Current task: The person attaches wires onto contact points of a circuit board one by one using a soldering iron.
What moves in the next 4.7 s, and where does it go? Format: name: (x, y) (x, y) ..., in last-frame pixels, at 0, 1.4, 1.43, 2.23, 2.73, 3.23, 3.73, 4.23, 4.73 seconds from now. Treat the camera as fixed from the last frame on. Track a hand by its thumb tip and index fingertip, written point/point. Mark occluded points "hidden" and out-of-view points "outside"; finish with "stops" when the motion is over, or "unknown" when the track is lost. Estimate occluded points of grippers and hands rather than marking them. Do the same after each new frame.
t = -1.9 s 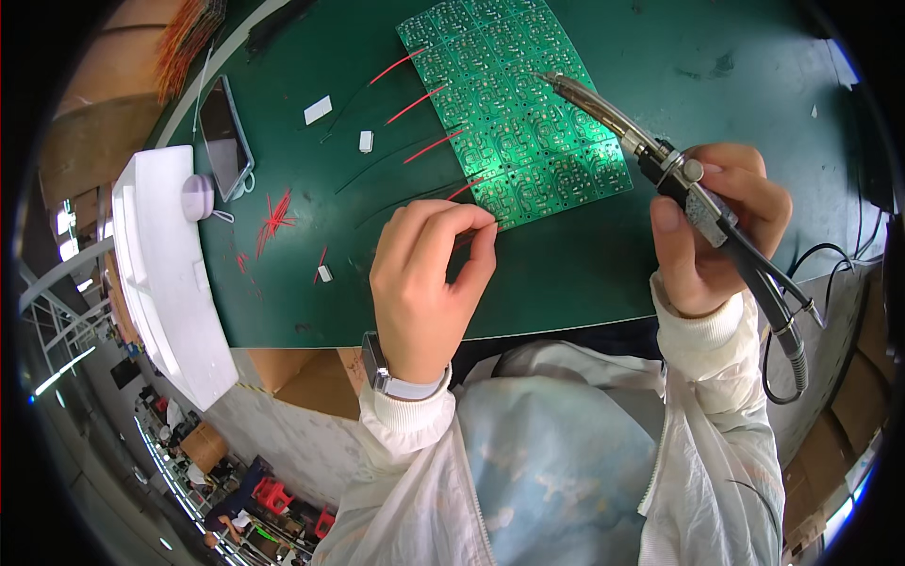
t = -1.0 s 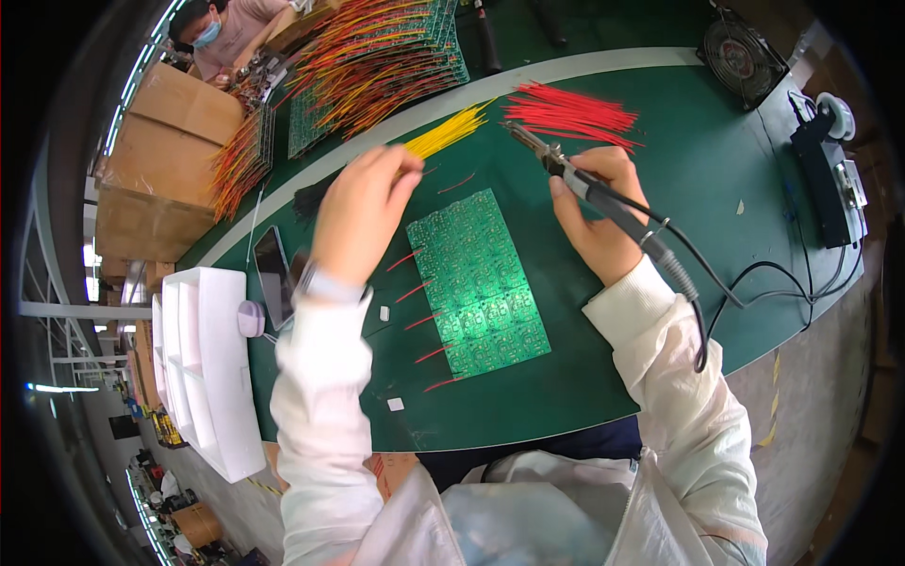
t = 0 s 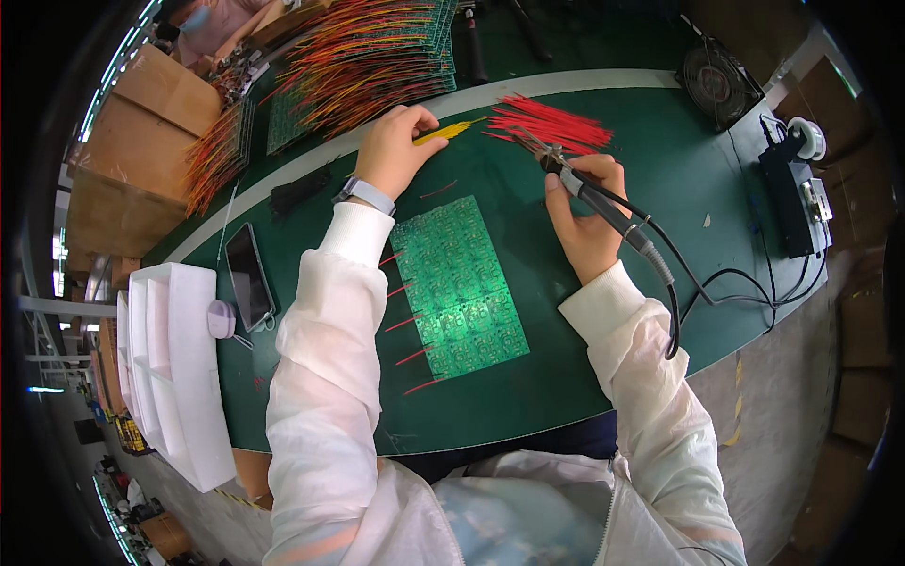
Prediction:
soldering iron with solder feed tube: (583, 187) (589, 191) (592, 191) (589, 196) (592, 205) (596, 189) (535, 236) (520, 238) (517, 240)
yellow wire: hidden (341, 230) (344, 229) (353, 235) (359, 239) (387, 234) (378, 249) (384, 244) (386, 242)
left hand: (438, 135)/(430, 129) (341, 238)/(337, 236) (345, 237)/(341, 236) (347, 235)/(347, 235) (360, 250)/(354, 247) (382, 239)/(373, 234) (397, 244)/(390, 239) stops
right hand: (547, 179)/(571, 167) (560, 173)/(581, 169) (565, 174)/(585, 171) (555, 176)/(578, 171) (562, 195)/(583, 188) (567, 181)/(593, 171) (509, 244)/(547, 222) (495, 250)/(527, 220) (492, 253)/(519, 219)

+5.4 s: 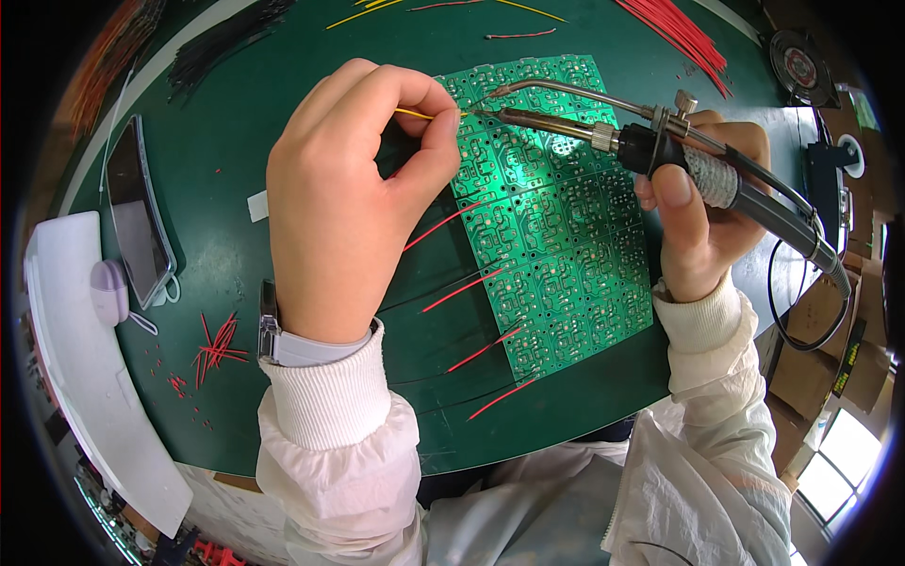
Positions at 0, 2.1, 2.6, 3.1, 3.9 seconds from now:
soldering iron with solder feed tube: (682, 166) (678, 175) (681, 177) (684, 179) (720, 143)
yellow wire: (400, 110) hidden hidden hidden (379, 129)
right hand: (642, 176)/(679, 135) (628, 190)/(683, 147) unknown

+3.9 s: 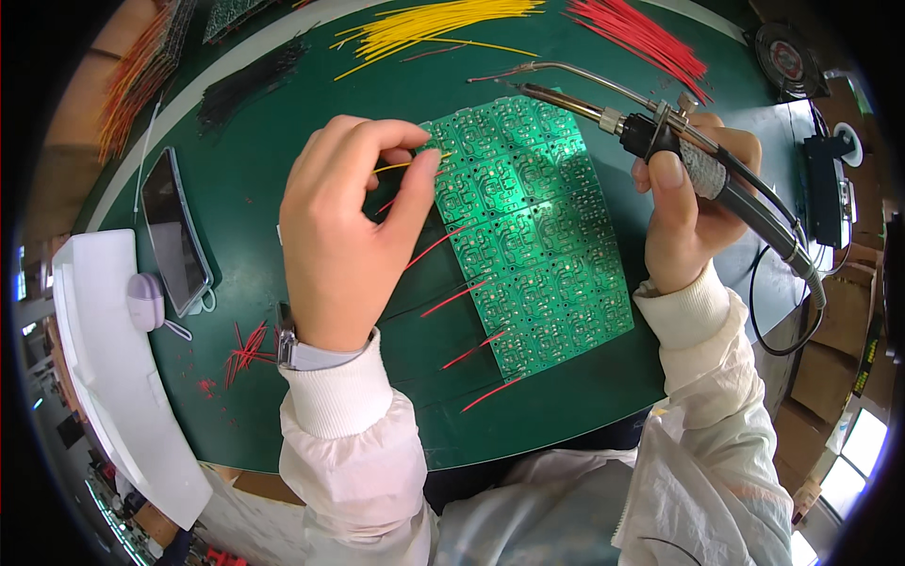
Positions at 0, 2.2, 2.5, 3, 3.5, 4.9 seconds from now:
soldering iron with solder feed tube: (679, 153) (651, 234) (650, 234) (649, 230) (656, 231) (644, 216)
yellow wire: hidden (423, 225) (422, 224) (424, 224) (424, 221) (384, 254)
left hand: (417, 158)/(411, 148) (429, 216)/(438, 204) (429, 216)/(438, 205) (432, 216)/(438, 206) (433, 215)/(439, 206) (493, 5)/(482, 2)
right hand: (637, 159)/(679, 141) (620, 264)/(658, 204) (617, 266)/(659, 204) (617, 273)/(652, 208) (626, 271)/(662, 206) (617, 255)/(650, 194)

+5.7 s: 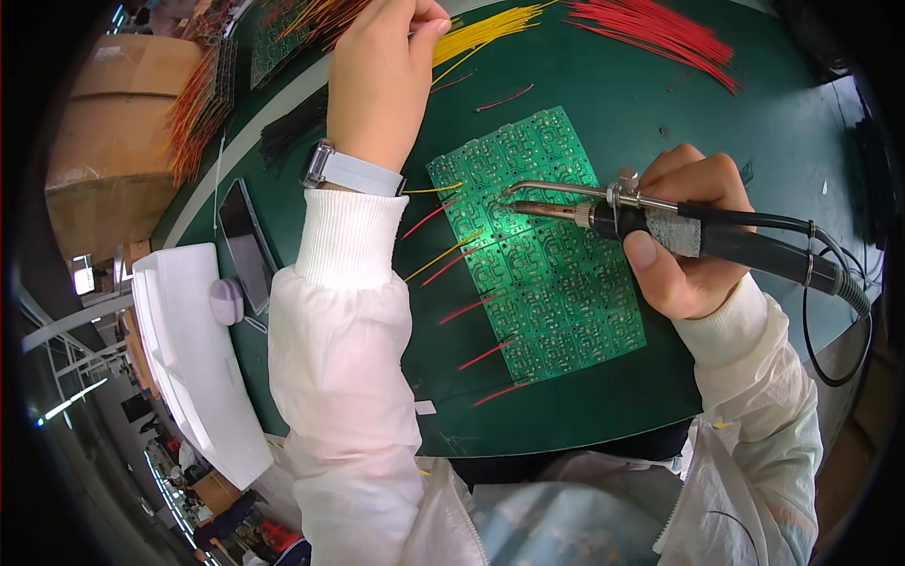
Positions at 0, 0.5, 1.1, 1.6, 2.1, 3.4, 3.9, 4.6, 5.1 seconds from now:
soldering iron with solder feed tube: (648, 226) (669, 223) (708, 292) (692, 292) (706, 290) (689, 292) (680, 294) (654, 316) (665, 312)
yellow wire: hidden (424, 242) (425, 263) (425, 279) (462, 284) (471, 293) (469, 292) (485, 291) (492, 290)
left hand: (435, 23)/(423, 28) (442, 233)/(439, 222) (469, 282)/(473, 270) (468, 283)/(480, 271) (481, 280)/(485, 239) (484, 280)/(497, 230) (482, 283)/(496, 232) (477, 286)/(506, 234) (476, 285)/(508, 231)
right hand: (621, 239)/(655, 201) (642, 249)/(678, 203) (683, 315)/(731, 256) (670, 317)/(713, 260) (691, 319)/(729, 264) (669, 324)/(710, 260) (659, 327)/(703, 267) (625, 341)/(672, 291) (632, 344)/(680, 290)

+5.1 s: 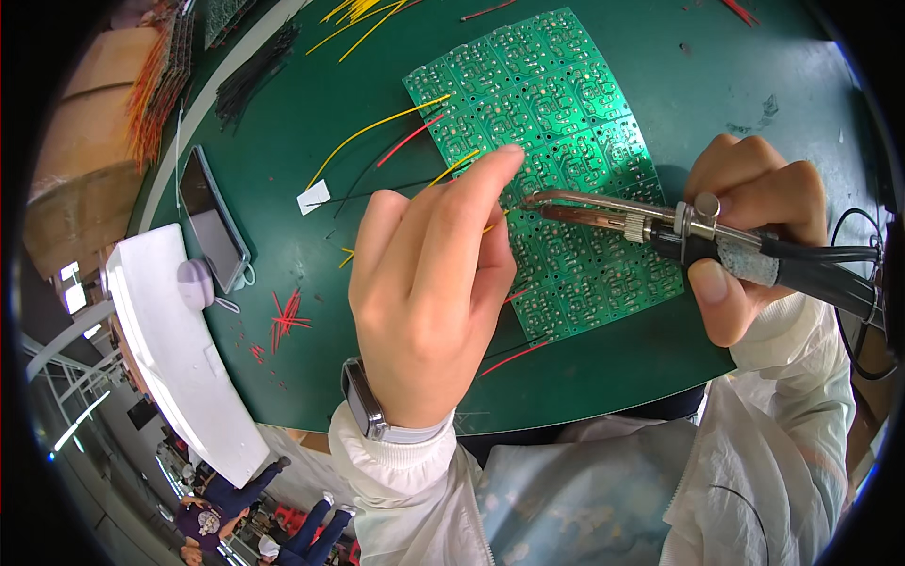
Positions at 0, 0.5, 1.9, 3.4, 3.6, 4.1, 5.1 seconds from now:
soldering iron with solder feed tube: (714, 248) (737, 238) (780, 142) (761, 206) (758, 292) (730, 264) (721, 265)
yellow wire: (486, 229) (415, 256) (411, 229) stops
yellow wire: hidden hidden outside (420, 250) (411, 250) (409, 195) (407, 201)
left hand: (466, 229)/(502, 150) (458, 244)/(477, 217) (423, 0)/outside (485, 259)/(494, 241) (486, 266)/(496, 250) (481, 251)/(499, 236) (479, 248)/(500, 233)
right hand: (675, 290)/(730, 219) (702, 277)/(748, 203) (755, 161)/(779, 120) (737, 235)/(781, 169) (710, 318)/(769, 252) (720, 290)/(755, 225) (704, 307)/(746, 230)

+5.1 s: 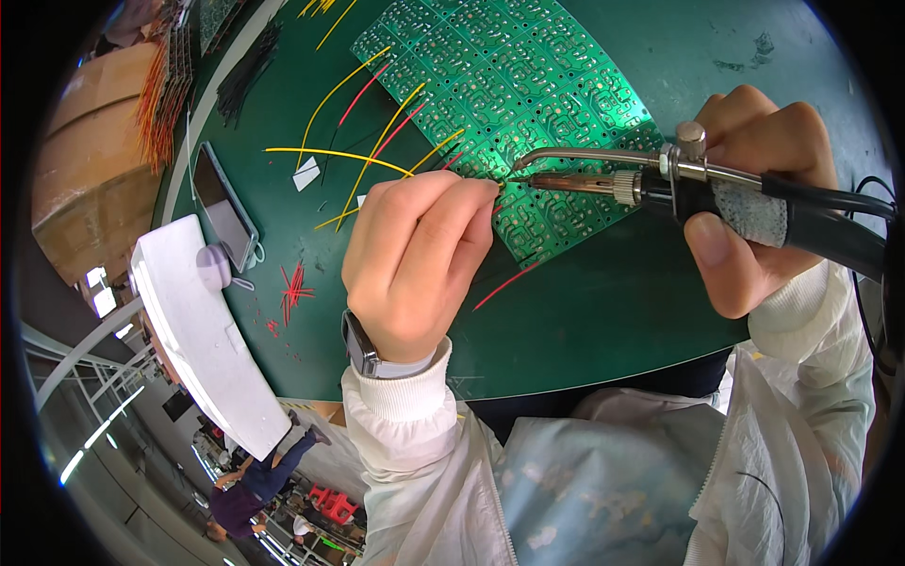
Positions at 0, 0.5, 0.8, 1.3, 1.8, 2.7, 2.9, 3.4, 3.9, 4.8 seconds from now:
soldering iron with solder feed tube: (711, 201) (711, 198) (707, 203) (708, 206) (709, 215) (777, 49) hidden hidden outside hidden
yellow wire: (385, 163) (380, 163) (380, 162) (378, 160) (379, 163) (383, 194) (391, 226) (422, 187) stops
right hand: (696, 250)/(737, 159) (703, 228)/(738, 151) (694, 267)/(732, 161) (691, 244)/(729, 162) (689, 250)/(735, 169) (744, 69)/(780, 23) unknown

